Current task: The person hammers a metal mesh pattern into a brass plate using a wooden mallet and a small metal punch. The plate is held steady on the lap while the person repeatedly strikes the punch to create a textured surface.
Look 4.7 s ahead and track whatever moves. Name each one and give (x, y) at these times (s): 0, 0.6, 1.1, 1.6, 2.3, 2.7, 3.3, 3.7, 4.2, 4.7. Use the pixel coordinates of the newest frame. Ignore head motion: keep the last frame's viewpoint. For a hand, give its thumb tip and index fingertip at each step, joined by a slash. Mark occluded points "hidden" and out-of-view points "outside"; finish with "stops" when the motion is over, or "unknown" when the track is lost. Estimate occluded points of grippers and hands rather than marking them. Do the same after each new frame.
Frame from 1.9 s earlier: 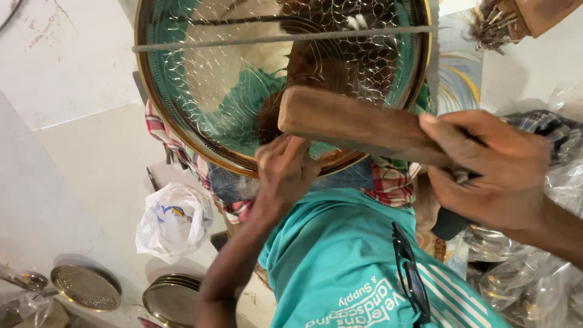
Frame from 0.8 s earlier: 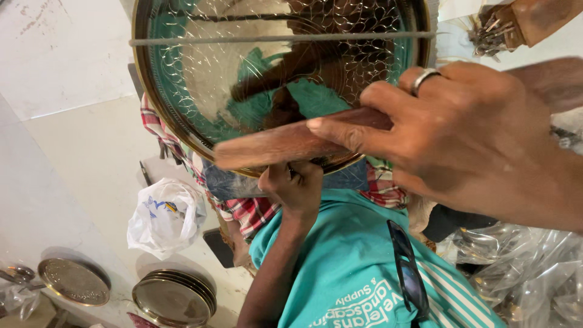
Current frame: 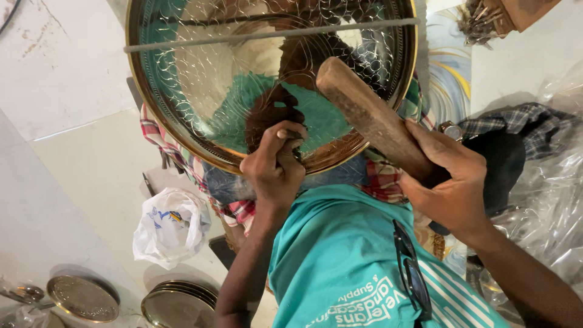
wooden mallet: (383, 123) (382, 123) (332, 115) (339, 123) (369, 120) (397, 119) (399, 118) (381, 153) (354, 104) (349, 115)
small metal punch: (291, 135) hidden hidden hidden hidden hidden (339, 126) (322, 128) (302, 129) hidden
left hand: (281, 133)/(294, 126) (286, 150)/(286, 129) (288, 140)/(285, 130) (294, 148)/(292, 151) (298, 147)/(302, 134) (309, 150)/(308, 144) (316, 146)/(334, 124) (317, 142)/(342, 127) (302, 151)/(303, 125) (301, 151)/(302, 134)
right hand: (406, 171)/(411, 119) (412, 146)/(353, 107) (390, 139)/(326, 93) (384, 159)/(303, 114) (402, 147)/(337, 112) (416, 155)/(347, 112) (424, 165)/(433, 115) (411, 184)/(414, 152) (416, 144)/(380, 94) (406, 140)/(339, 96)

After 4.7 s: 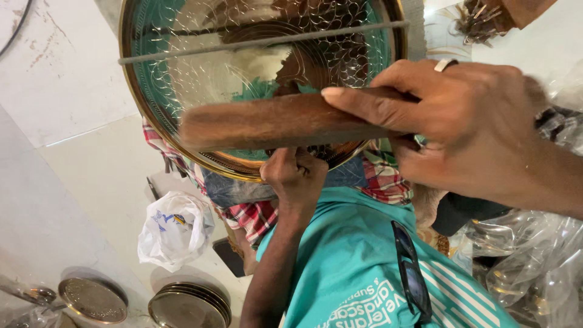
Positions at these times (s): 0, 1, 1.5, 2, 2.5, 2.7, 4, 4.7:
wooden mallet: (351, 114) (365, 136) (423, 171) (382, 131) (346, 121) (328, 129) (451, 78) (466, 85)
engraved brass plate: (264, 46) (264, 46) (264, 46) (264, 46) (264, 46) (264, 46) (291, 51) (296, 66)
small metal punch: hidden hidden (344, 128) hidden hidden hidden (173, 173) (170, 206)
left hand: (303, 150)/(303, 133) (309, 149)/(321, 130) (317, 128)/(349, 125) (298, 148)/(304, 125) (299, 153)/(292, 134) (298, 154)/(291, 140) (187, 165)/(178, 162) (177, 200)/(175, 194)
right hand: (410, 138)/(340, 95) (414, 168)/(410, 117) (402, 197)/(420, 170) (432, 155)/(412, 118) (401, 153)/(350, 106) (381, 156)/(319, 116) (395, 127)/(409, 116) (386, 125)/(406, 105)

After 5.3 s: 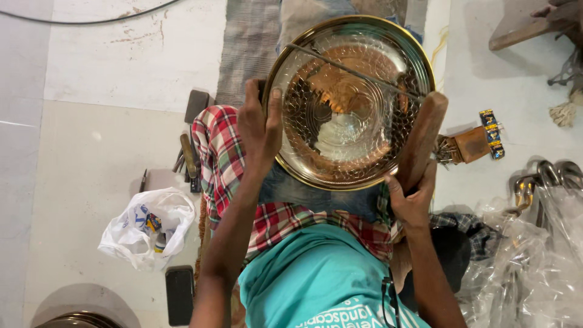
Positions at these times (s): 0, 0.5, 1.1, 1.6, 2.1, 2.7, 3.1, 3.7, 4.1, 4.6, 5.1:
wooden mallet: (419, 144) (452, 119) (401, 166) (461, 208) (380, 145) (362, 96) (357, 87) (370, 86) (350, 98) (362, 132) (359, 97)
small metal punch: (261, 89) (252, 87) (241, 84) (280, 113) (298, 115) (300, 125) hidden hidden hidden hidden (300, 127)
left hand: (276, 89)/(270, 91) (270, 109)/(271, 114) (250, 71)/(249, 72) (293, 114)/(282, 99) (295, 123)/(294, 100) (295, 121)/(291, 105) (293, 130)/(289, 107) (298, 139)/(294, 118) (301, 133)/(308, 107) (297, 142)/(307, 131) (297, 134)/(292, 111)
right hand: (385, 174)/(411, 157) (415, 151)/(433, 147) (376, 187)/(389, 192) (392, 195)/(413, 182) (384, 183)/(396, 154) (402, 121)/(370, 79) (403, 110)/(360, 72) (375, 105)/(346, 66) (398, 138)/(384, 90) (399, 157)/(391, 121) (396, 121)/(365, 80)

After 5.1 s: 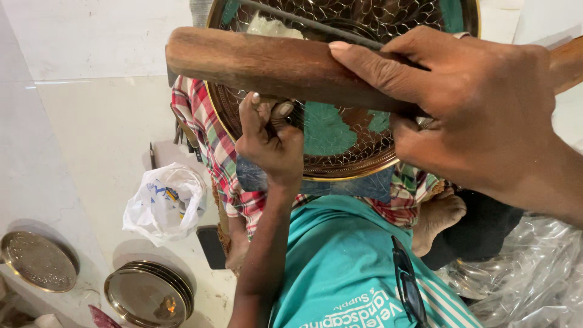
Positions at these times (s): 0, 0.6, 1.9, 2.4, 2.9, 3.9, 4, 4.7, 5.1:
wooden mallet: (337, 75) (326, 87) (377, 110) (372, 101) (317, 116) (334, 97) (313, 84) (363, 112) (329, 102)
small metal punch: (275, 108) hidden (298, 101) hidden hidden hidden (296, 105) (307, 100) (280, 113)
left hand: (273, 117)/(259, 88) (283, 126)/(277, 92) (286, 118)/(293, 88) (282, 127)/(269, 104) (278, 122)/(266, 104) (292, 126)/(280, 86) (289, 121)/(288, 89) (291, 119)/(303, 99) (280, 118)/(269, 94)
right hand: (403, 104)/(342, 48) (392, 120)/(326, 65) (427, 151)/(417, 105) (405, 131)/(328, 81) (324, 148)/(259, 89) (386, 127)/(329, 80) (384, 130)/(356, 63) (398, 169)/(400, 119) (383, 153)/(368, 92)

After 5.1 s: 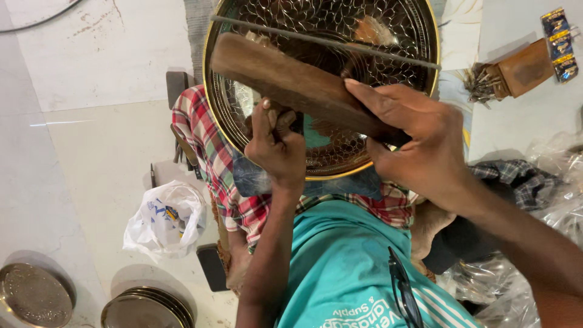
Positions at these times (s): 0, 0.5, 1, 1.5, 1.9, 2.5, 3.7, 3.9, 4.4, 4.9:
wooden mallet: (319, 93) (344, 93) (406, 86) (345, 107) (356, 107) (285, 82) (494, 59) (493, 51) (419, 124) (376, 63)
engraved brass plate: (322, 69) (322, 69) (322, 69) (322, 69) (322, 69) (322, 69) (325, 55) (330, 52) (329, 62) (329, 62)
small metal punch: (276, 114) (301, 110) (327, 105) hidden hidden hidden (262, 111) (254, 147) (286, 88) (294, 78)
left hand: (276, 120)/(265, 96) (286, 131)/(277, 104) (287, 114)/(318, 103) (293, 129)/(299, 110) (288, 131)/(284, 116) (290, 131)/(279, 99) (278, 109)/(265, 95) (263, 126)/(255, 120) (282, 92)/(283, 73) (295, 109)/(288, 67)
right hand: (373, 138)/(352, 79) (358, 113)/(289, 72) (397, 140)/(433, 93) (387, 138)/(350, 97) (374, 121)/(308, 93) (340, 114)/(293, 55) (425, 113)/(434, 109) (431, 94)/(444, 101) (392, 161)/(404, 158) (413, 111)/(409, 47)

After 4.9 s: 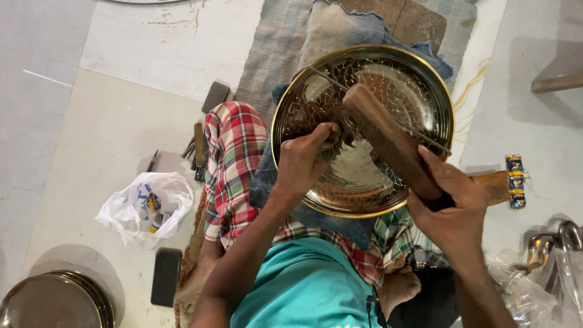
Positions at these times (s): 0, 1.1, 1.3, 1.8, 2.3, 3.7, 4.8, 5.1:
wooden mallet: (396, 148) (382, 142) (381, 141) (417, 163) (398, 235) (408, 205) (395, 223) (382, 226)
small metal punch: (332, 134) (321, 158) (321, 157) (336, 148) (359, 171) (376, 165) (368, 173) (371, 174)
left hand: (322, 156)/(333, 125) (323, 163)/(320, 137) (321, 161)/(319, 133) (327, 154)/(339, 134) (331, 165)/(364, 165) (356, 170)/(383, 167) (337, 169)/(372, 174) (341, 175)/(371, 175)
right hand: (411, 189)/(422, 146) (395, 172)/(362, 129) (395, 168)/(358, 124) (392, 204)/(423, 169) (374, 260)/(402, 238) (397, 241)/(427, 215) (380, 254)/(413, 233) (370, 256)/(401, 234)

